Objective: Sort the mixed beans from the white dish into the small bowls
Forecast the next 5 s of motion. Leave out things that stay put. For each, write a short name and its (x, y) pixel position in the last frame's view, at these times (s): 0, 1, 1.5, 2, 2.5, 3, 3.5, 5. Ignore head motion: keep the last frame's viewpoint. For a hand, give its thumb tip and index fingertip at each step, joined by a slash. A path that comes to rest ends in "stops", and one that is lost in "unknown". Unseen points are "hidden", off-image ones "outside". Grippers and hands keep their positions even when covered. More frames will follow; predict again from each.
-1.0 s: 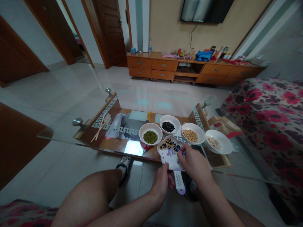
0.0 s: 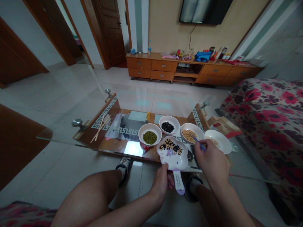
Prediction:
purple tweezers: (199, 144) (183, 151) (183, 151) (182, 149) (167, 144) (184, 149) (182, 152) (182, 148)
white dish with handle: (172, 155) (171, 155) (171, 155) (171, 155) (166, 156) (172, 155) stops
right hand: (198, 144)/(200, 145) (182, 151)/(184, 152) (182, 151)/(183, 152) (180, 148)/(181, 150) (167, 145)/(166, 145) (182, 149)/(184, 150) (182, 152)/(183, 153) (181, 148)/(182, 149)

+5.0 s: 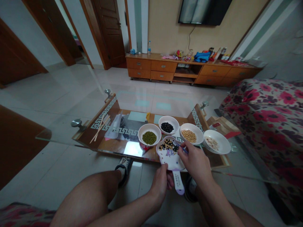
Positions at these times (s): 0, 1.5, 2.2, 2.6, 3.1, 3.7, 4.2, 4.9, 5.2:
purple tweezers: (182, 148) (179, 154) (178, 154) (179, 153) (178, 144) (179, 137) (186, 150) (182, 153) (182, 153)
right hand: (181, 148)/(182, 149) (177, 153)/(178, 153) (177, 154)/(178, 154) (177, 153)/(178, 153) (177, 145)/(178, 145) (177, 138)/(179, 138) (183, 148)/(184, 149) (182, 153)/(183, 154) (181, 153)/(182, 154)

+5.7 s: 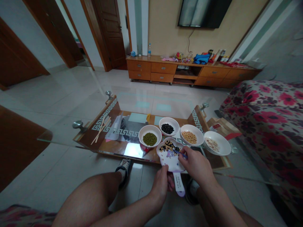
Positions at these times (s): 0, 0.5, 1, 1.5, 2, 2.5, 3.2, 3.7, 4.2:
purple tweezers: (182, 154) (183, 150) (179, 139) (183, 148) (181, 153) stops
right hand: (181, 154)/(182, 155) (182, 149)/(183, 149) (179, 140)/(179, 140) (181, 146)/(182, 147) (181, 152)/(182, 153) stops

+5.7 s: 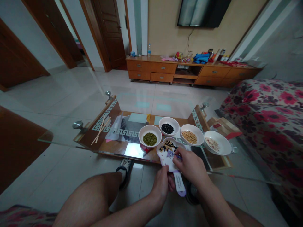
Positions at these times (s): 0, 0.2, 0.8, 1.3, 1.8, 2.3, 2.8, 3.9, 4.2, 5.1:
purple tweezers: (177, 156) (178, 156) (179, 155) (179, 155) (179, 155) (177, 151) (168, 147) (180, 151) stops
white dish with handle: (170, 156) (170, 156) (171, 157) (171, 157) (171, 157) (171, 156) (164, 157) (171, 157) stops
right hand: (176, 156)/(177, 156) (177, 155)/(178, 156) (178, 155)/(180, 155) (179, 155)/(179, 155) (179, 154)/(179, 155) (175, 151)/(177, 152) (167, 147)/(167, 147) (178, 150)/(179, 151) stops

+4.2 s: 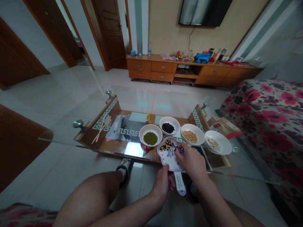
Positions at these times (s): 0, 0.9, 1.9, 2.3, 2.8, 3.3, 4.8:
right hand: (178, 149)/(179, 150) (178, 149)/(179, 150) (178, 149)/(179, 151) (173, 145)/(174, 146) (173, 145)/(173, 145) (175, 149)/(174, 149) (179, 148)/(178, 148)

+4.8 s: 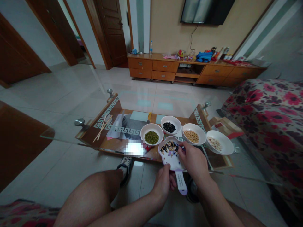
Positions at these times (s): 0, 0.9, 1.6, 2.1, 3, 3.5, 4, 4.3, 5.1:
purple tweezers: (181, 148) (182, 148) (198, 144) (198, 145) (182, 149) stops
right hand: (180, 148)/(180, 147) (180, 148)/(179, 148) (196, 143)/(196, 141) (195, 144)/(196, 142) (181, 149)/(181, 149) (180, 148)/(179, 147) stops

